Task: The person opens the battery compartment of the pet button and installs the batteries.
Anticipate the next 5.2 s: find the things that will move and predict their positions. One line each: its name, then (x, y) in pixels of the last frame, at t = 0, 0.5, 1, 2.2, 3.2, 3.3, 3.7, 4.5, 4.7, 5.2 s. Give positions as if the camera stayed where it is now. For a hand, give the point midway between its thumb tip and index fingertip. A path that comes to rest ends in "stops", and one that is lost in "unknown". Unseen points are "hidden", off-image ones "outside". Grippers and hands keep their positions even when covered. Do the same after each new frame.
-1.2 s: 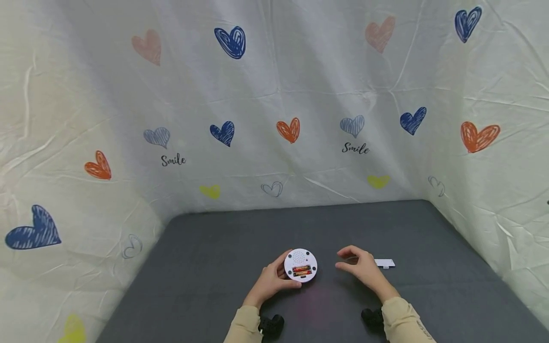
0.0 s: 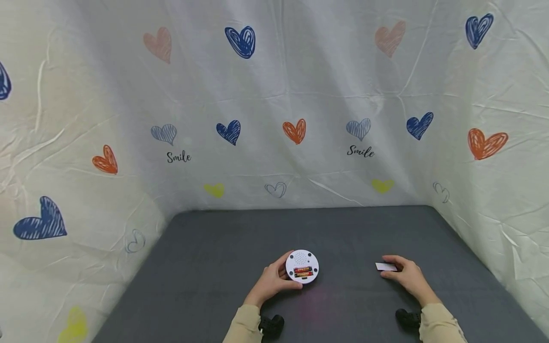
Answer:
small white battery cover: (386, 267) (387, 268) (363, 267) (304, 272) stops
right hand: (361, 263) (362, 265) (339, 263) (284, 273) (284, 271) (284, 271) stops

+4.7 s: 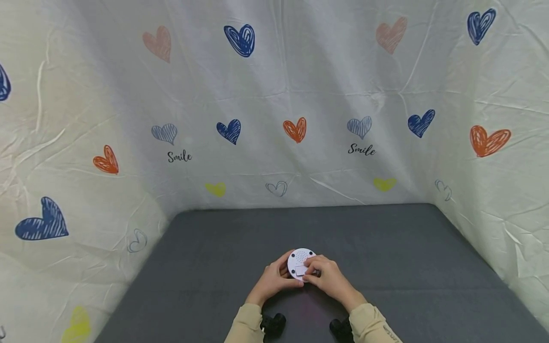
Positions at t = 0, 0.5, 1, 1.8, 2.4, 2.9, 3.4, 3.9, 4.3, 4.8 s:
left hand: (283, 261) (283, 261) (283, 261) (283, 262) (283, 262) (283, 262) (285, 262) (284, 246) (280, 243) (280, 251)
right hand: (288, 273) (288, 273) (291, 261) (291, 263) (294, 256) (299, 257) (300, 255) stops

